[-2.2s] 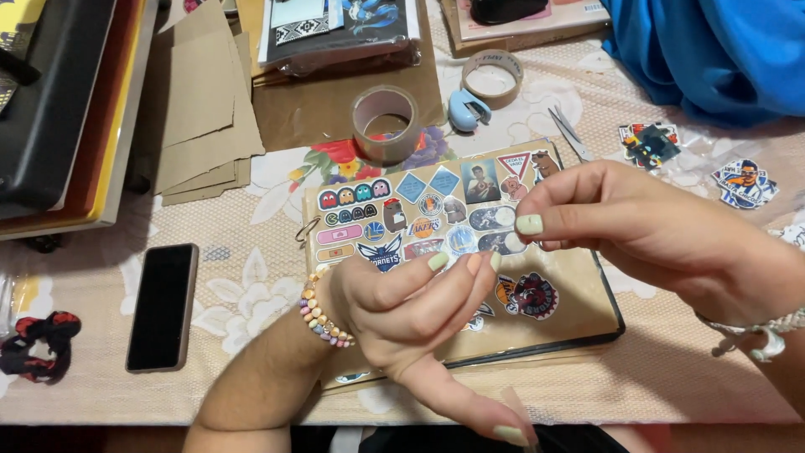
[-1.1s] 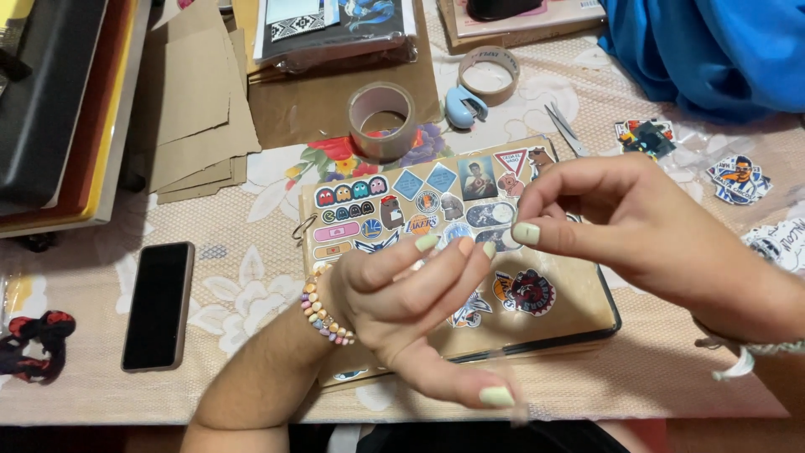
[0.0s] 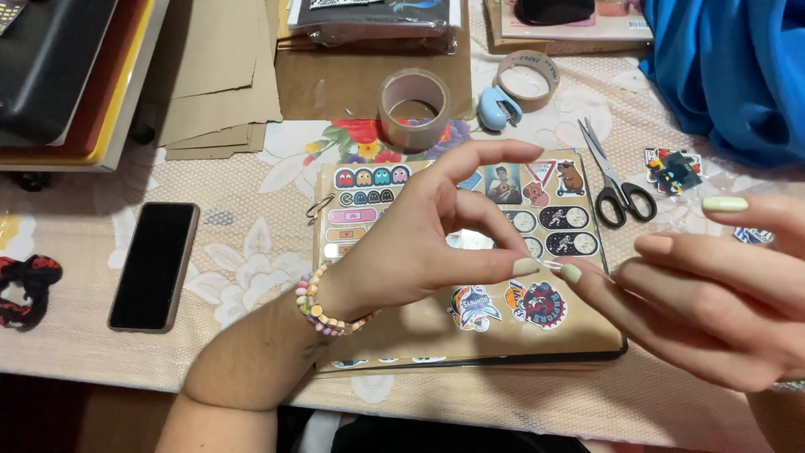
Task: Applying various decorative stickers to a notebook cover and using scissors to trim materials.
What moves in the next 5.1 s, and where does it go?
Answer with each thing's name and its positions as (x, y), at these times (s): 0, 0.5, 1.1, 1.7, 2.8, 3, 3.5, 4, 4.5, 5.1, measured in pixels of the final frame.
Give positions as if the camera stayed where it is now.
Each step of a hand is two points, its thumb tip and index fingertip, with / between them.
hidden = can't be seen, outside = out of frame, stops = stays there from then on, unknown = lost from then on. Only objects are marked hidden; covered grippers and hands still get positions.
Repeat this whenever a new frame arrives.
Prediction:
black-handled scissors: (610, 181) (610, 181) (610, 181) (610, 181) (579, 307) (555, 308) (553, 302) (594, 302) (594, 369) (719, 204)
small piece of clear tape: (548, 266) (557, 259) (557, 223) (538, 205) (538, 220) (542, 224) (547, 223) (551, 178) (582, 181) hidden
left hand: (526, 267)/(538, 154) (537, 260)/(525, 123) (543, 249)/(469, 100) (518, 207)/(461, 78) (519, 238)/(475, 112) (518, 236)/(478, 123) (525, 236)/(490, 130) (512, 218)/(488, 119) (523, 276)/(518, 119) (518, 270)/(531, 139)
right hand: (656, 280)/(583, 278) (567, 271)/(588, 258) (568, 224)/(580, 229) (665, 162)/(683, 106) (531, 355)/(558, 300) (505, 338)/(536, 300) (505, 324)/(537, 286) (585, 367)/(567, 322) (729, 418)/(618, 429) (646, 239)/(681, 182)

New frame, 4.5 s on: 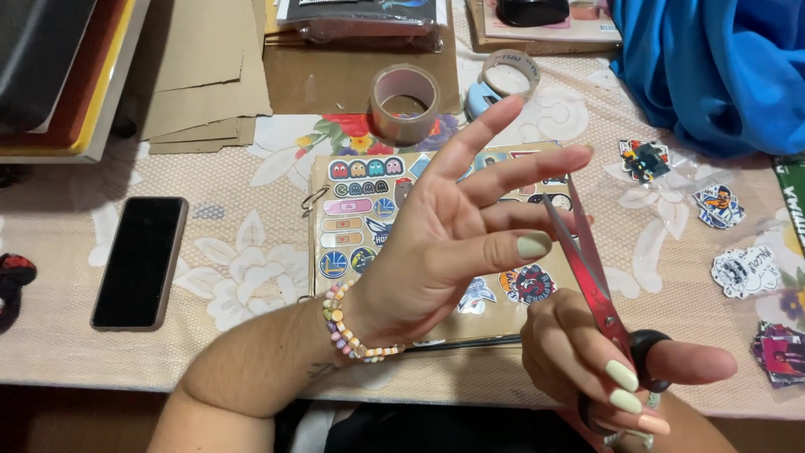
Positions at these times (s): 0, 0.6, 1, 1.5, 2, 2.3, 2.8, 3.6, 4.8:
black-handled scissors: (610, 320) (695, 184) (614, 185) (632, 140) stops
small piece of clear tape: hidden hidden hidden (547, 226) (610, 188) (570, 234) (553, 249) (548, 245) (568, 242)
left hand: (535, 247)/(519, 106) (531, 241)/(535, 122) (535, 224)/(551, 205) (538, 241)/(535, 228) (551, 222)/(520, 203) (508, 227)/(545, 258) (518, 243)/(541, 267) (539, 234)/(539, 240) (549, 238)/(558, 239)
right hand: (722, 364)/(624, 383) (629, 222)/(658, 169) (617, 216)/(622, 191) (616, 380)/(573, 234) (619, 186)/(626, 181) (586, 237)/(583, 244) (564, 246)/(564, 264) (587, 255)/(572, 245) (573, 254)/(594, 237)

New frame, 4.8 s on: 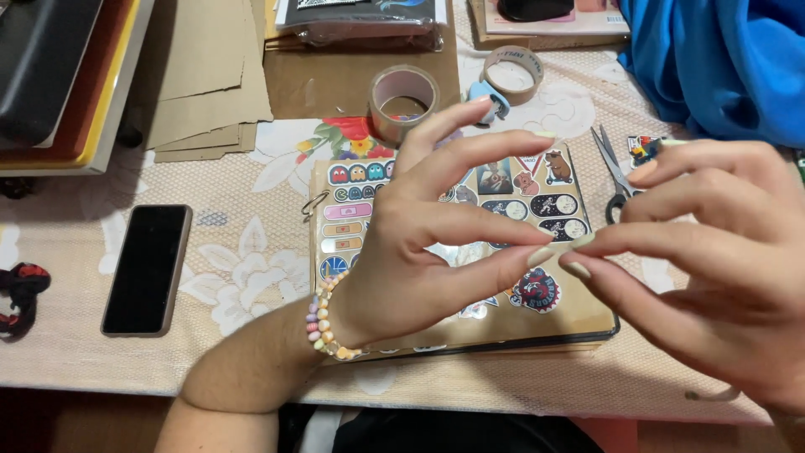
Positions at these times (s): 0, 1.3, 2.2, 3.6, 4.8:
black-handled scissors: (619, 182) (621, 180) (565, 299) (611, 348) (620, 171)
small piece of clear tape: (561, 248) (538, 202) (545, 219) (566, 246) (493, 237)
left hand: (539, 245)/(547, 246) (522, 210)/(529, 197) (527, 229)/(531, 215) (508, 269)/(478, 63) (412, 266)/(489, 241)
right hand: (568, 259)/(589, 242) (632, 213)/(636, 196) (512, 331)/(543, 289) (736, 396)/(627, 422) (617, 185)/(628, 164)

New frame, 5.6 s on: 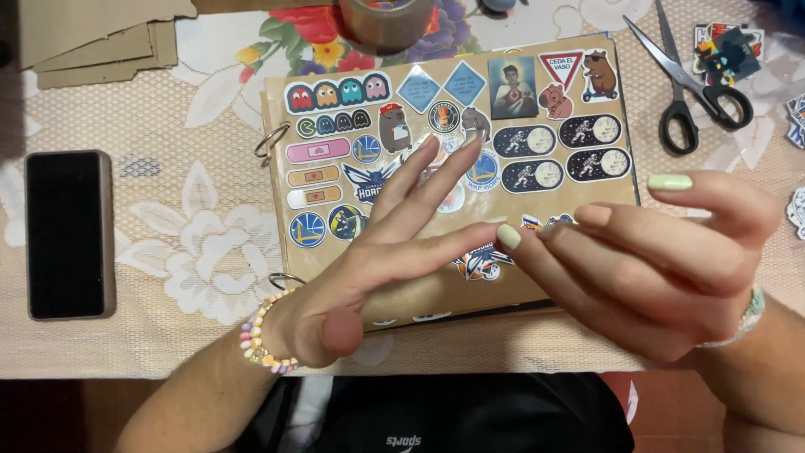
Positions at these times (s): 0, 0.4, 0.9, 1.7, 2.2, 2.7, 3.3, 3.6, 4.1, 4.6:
red and black Raptors sticker: (560, 223) (567, 242) (570, 256) (496, 309) (474, 266) (484, 247) (538, 237) stops
round green Celtics sticker: hidden hidden hidden hidden (478, 271) (573, 236) (597, 289) (577, 320) (511, 380) (424, 343)
left hand: (335, 332)/(492, 231) (385, 197)/(387, 138) (412, 191)/(398, 148) (488, 325)/(487, 301) (476, 278)/(504, 300) (468, 249)/(447, 250) (592, 283)/(582, 271) (564, 326)/(580, 301) (395, 284)/(511, 399) (411, 359)/(406, 349)
right hand: (551, 237)/(516, 234) (563, 252)/(576, 166) (595, 260)/(595, 198) (518, 358)/(520, 299) (504, 293)/(511, 217) (604, 229)/(645, 174) (639, 373)/(655, 368) (587, 329)/(601, 318) (542, 394)/(531, 385) (450, 368)/(441, 326)

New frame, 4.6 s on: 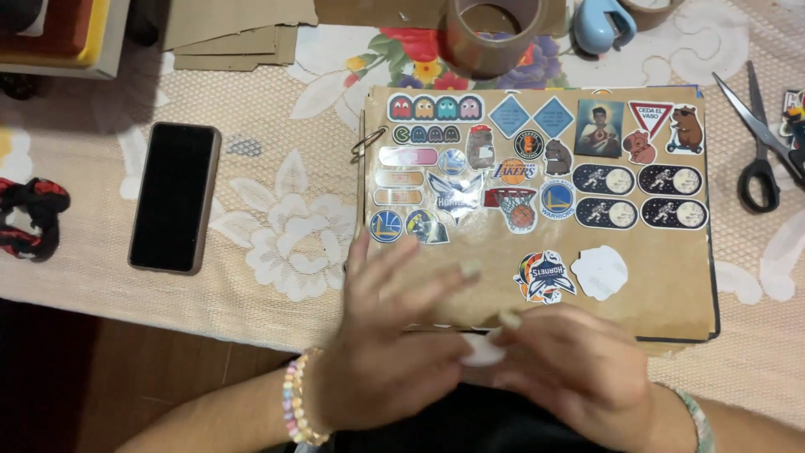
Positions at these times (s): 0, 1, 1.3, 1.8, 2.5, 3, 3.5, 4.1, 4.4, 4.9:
red and black Raptors sticker: (600, 272) (600, 272) (600, 272) (600, 272) (600, 272) (600, 272) (600, 272) (600, 272) (594, 277) (605, 331)
round green Celtics sticker: (481, 351) (480, 235) (478, 233) (479, 229) (475, 228) (484, 227) stops
left hand: (463, 364)/(460, 354) (443, 199)/(464, 203) (442, 207)/(464, 211) (456, 218)/(457, 227) (447, 208)/(480, 182) (382, 233)/(468, 152) (399, 254)/(487, 143) (475, 233)/(486, 179) (470, 214)/(479, 180) (575, 322)/(619, 374)
right hand: (506, 378)/(504, 336) (494, 259)/(510, 268) (497, 260)/(493, 254) (493, 256)/(496, 252) (481, 249)/(489, 243) (533, 174)/(511, 172) (547, 205)/(539, 199) (602, 296)/(648, 204) (614, 285)/(627, 206) (622, 345)/(671, 272)

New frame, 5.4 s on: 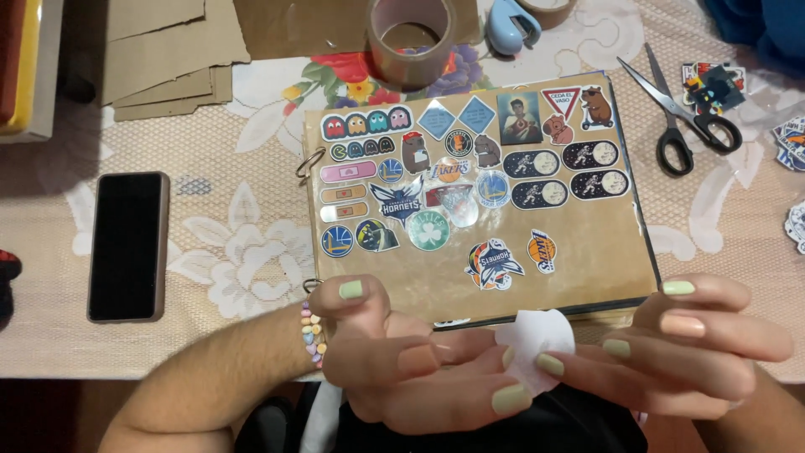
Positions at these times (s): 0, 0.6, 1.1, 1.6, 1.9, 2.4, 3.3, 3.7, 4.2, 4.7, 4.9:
red and black Raptors sticker: (535, 349) (530, 306) (526, 253) (543, 198) (410, 273) (350, 292) (354, 276) (351, 274) (351, 274) (348, 283) (344, 273)
left hand: (497, 376)/(504, 398) (525, 308)/(517, 306) (509, 254)/(508, 248) (504, 219)/(498, 217) (381, 248)/(375, 253) (356, 251)/(345, 265) (344, 317)/(337, 276) (341, 317)/(337, 279) (337, 312)/(343, 285) (340, 318)/(348, 268) (335, 321)/(306, 230)
right hand: (590, 353)/(552, 367) (572, 322)/(572, 298) (562, 261)/(602, 222) (576, 222)/(655, 173) (481, 301)/(501, 268) (378, 321)/(362, 307) (375, 306)/(378, 298) (375, 310)/(372, 295) (370, 309)/(373, 297) (365, 301)/(386, 289) (358, 295)/(376, 279)

